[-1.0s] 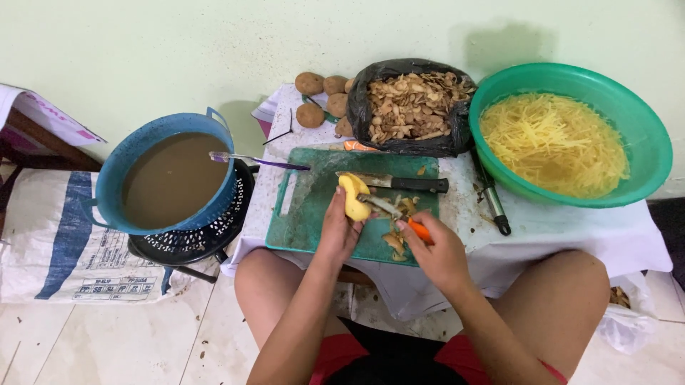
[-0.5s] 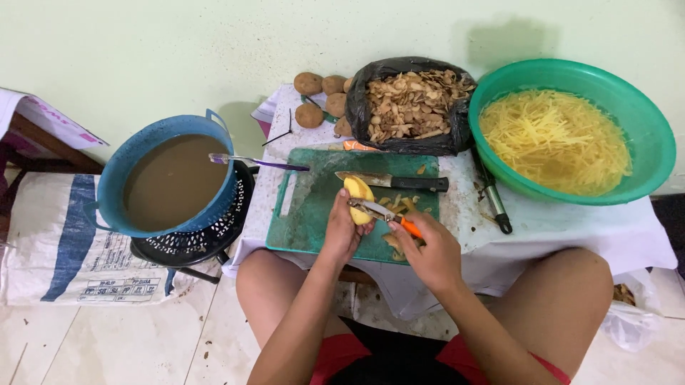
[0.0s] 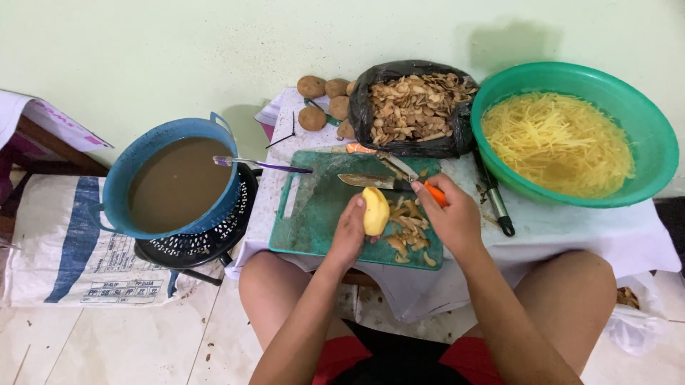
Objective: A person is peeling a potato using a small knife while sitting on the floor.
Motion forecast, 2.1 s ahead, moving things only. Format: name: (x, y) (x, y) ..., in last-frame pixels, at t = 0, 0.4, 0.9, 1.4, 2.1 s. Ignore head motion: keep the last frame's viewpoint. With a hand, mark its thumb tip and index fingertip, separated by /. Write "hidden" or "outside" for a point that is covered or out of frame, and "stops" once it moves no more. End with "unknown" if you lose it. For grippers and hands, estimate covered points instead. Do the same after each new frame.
orange-handled peeler: (415, 181) (400, 220) (402, 209) (414, 208) (408, 200)
left hand: (358, 198)/(376, 197) (350, 196)/(367, 189) (356, 197)/(373, 193) (369, 207)/(383, 205) (369, 209)/(381, 200)
right hand: (416, 187)/(423, 191) (404, 230)/(415, 220) (402, 215)/(412, 209) (415, 219)/(422, 214) (409, 210)/(413, 209)

